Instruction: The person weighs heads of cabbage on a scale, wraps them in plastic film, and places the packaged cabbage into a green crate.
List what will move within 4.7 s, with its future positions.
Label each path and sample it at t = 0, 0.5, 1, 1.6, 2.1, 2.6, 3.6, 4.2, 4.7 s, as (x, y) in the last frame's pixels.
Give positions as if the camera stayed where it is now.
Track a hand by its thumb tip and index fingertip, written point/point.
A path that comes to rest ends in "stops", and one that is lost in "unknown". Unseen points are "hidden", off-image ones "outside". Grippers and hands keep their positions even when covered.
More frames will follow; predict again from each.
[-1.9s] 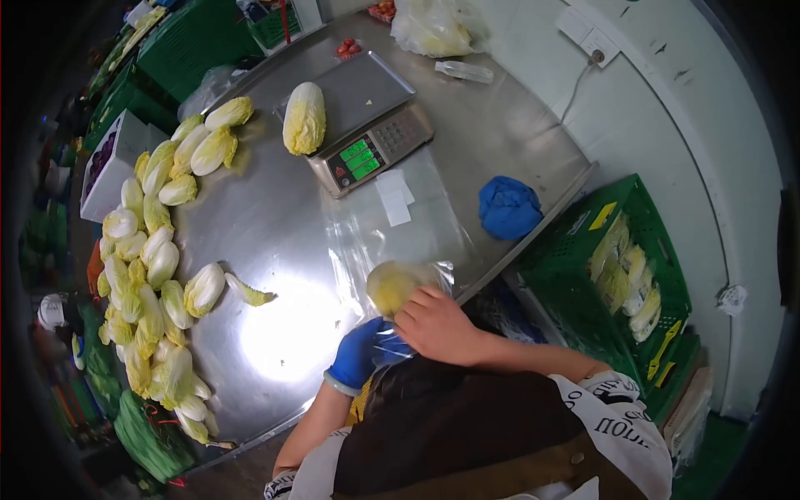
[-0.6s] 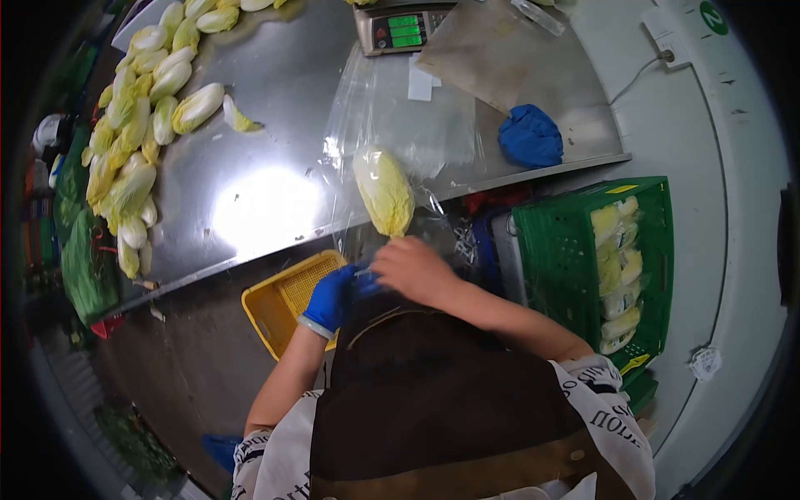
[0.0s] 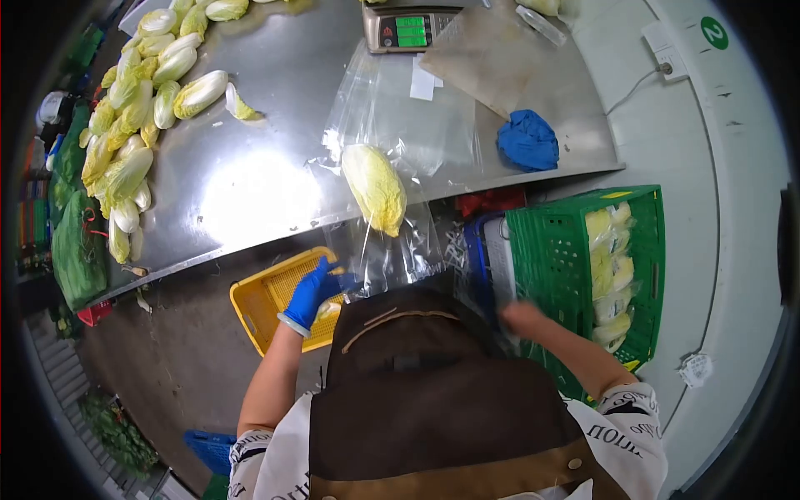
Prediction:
yellow napa cabbage: (374, 189) (379, 196) (375, 189) (503, 153) (613, 323) (606, 305) hidden hidden hidden
clear plastic bag: (381, 212) (380, 206) (374, 195) (502, 159) (611, 325) (605, 307) hidden hidden hidden
yellow-white napa cabbage: outside outside outside outside outside outside outside (298, 140) (360, 129)
translucent plastic wrapping sheet: (488, 60) (488, 60) (488, 60) (488, 60) (488, 60) (489, 61) (363, 106) stops
left hand: (326, 264)/(341, 262) (326, 229)/(342, 239) (352, 219)/(350, 230) (466, 141)/(468, 125) (520, 189)/(519, 190) (464, 76)/(461, 93) (288, 55)/(285, 46) (262, 134)/(274, 126) (240, 282)/(222, 256)
right hand: (514, 323)/(506, 318) (434, 198)/(429, 219) (391, 234)/(378, 210) (574, 177)/(541, 159) (620, 333)/(616, 327) (611, 307)/(615, 306) outside (294, 142)/(292, 94) (349, 113)/(360, 102)

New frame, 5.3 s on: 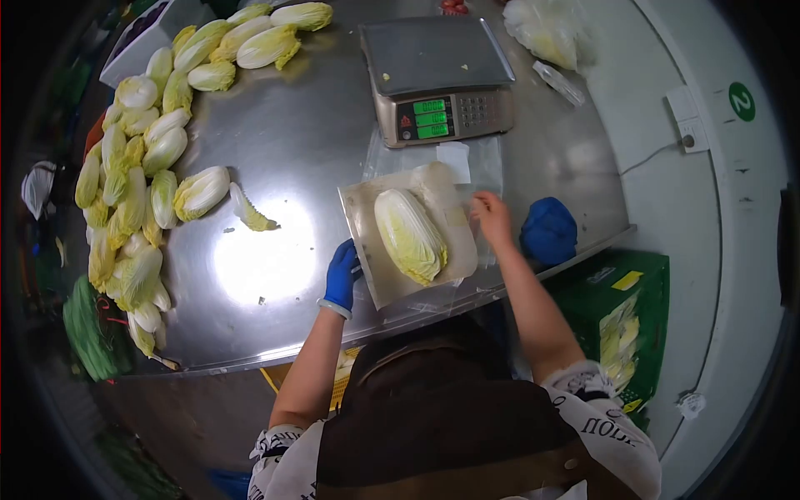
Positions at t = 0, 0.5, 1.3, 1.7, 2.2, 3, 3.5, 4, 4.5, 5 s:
yellow-white napa cabbage: (410, 235) (481, 263) (493, 317) (480, 294) (452, 314) (430, 286) (426, 313) (426, 319) (424, 323) (418, 321)
clear plastic bag: (419, 269) (419, 269) (444, 216) (485, 254) (453, 322) (424, 303) (431, 333) (433, 339) (434, 344) (423, 343)
translucent plastic wrapping sheet: (408, 234) (474, 255) (487, 318) (464, 274) (443, 297) (531, 151) (493, 140) stops
left hand: (351, 247)/(356, 239) (453, 277)/(449, 242) (478, 254)/(480, 249) (475, 260)/(464, 240) (419, 318)/(427, 340) (384, 296)/(406, 309) (391, 360)/(407, 362) (393, 375)/(400, 374) (397, 382)/(407, 379) (391, 386)/(403, 380)
right hand: (460, 204)/(467, 190) (495, 249)/(500, 230) (504, 289)/(494, 287) (506, 261)/(490, 251) (466, 284)/(469, 267) (550, 275)/(554, 258) (489, 344)/(485, 338) (416, 411)/(415, 407) (417, 411)/(415, 408) (528, 404)/(525, 400)

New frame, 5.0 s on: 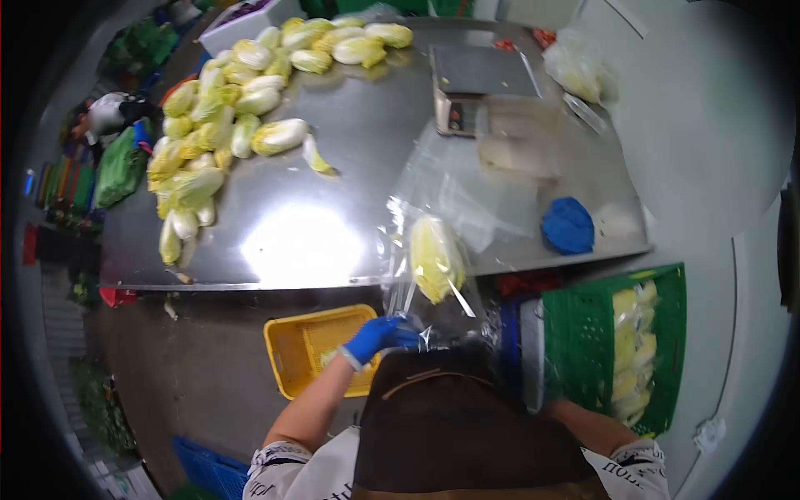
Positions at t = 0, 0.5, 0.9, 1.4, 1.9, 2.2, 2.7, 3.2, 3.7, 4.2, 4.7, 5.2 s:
yellow-white napa cabbage: (436, 257) (438, 256) (431, 269) (458, 241) (637, 318) (643, 424) (649, 371) hidden hidden hidden hidden hidden
clear plastic bag: (436, 278) (435, 267) (430, 272) (458, 238) (636, 311) (640, 424) (648, 373) hidden hidden hidden hidden hidden
translucent plastic wrapping sheet: (521, 137) (521, 137) (521, 137) (521, 137) (521, 137) (521, 137) (521, 137) (511, 136) (433, 182) (441, 201) stops
pale green napa cabbage: (245, 135) (245, 135) (245, 135) (245, 135) (245, 135) (245, 135) (245, 135) (245, 135) (246, 127) (290, 99) (471, 69) (473, 68)
leafy green napa cabbage: (206, 107) (206, 107) (206, 107) (206, 107) (206, 107) (206, 107) (206, 107) (206, 107) (206, 107) (206, 107) (214, 98) (357, 92)
left hand: (395, 316)/(408, 319) (396, 318)/(403, 310) (400, 291)/(398, 293) (422, 251)/(421, 224) (592, 346)/(609, 311) (569, 328)/(572, 324) (465, 281)/(465, 284) (292, 172)/(276, 147) (254, 132)/(232, 124) (271, 102)/(281, 98) (210, 107)/(203, 92) (321, 90)/(321, 72)
right hand: (531, 409)/(529, 405) (480, 302)/(473, 302) (470, 271)/(471, 281) (453, 266)/(457, 234) (634, 349)/(638, 324) (637, 427)/(644, 428) (636, 357)/(643, 352) (525, 166)/(524, 164) (388, 180)/(391, 172) (299, 84)/(277, 80) (466, 75)/(484, 60) (382, 65)/(359, 75)

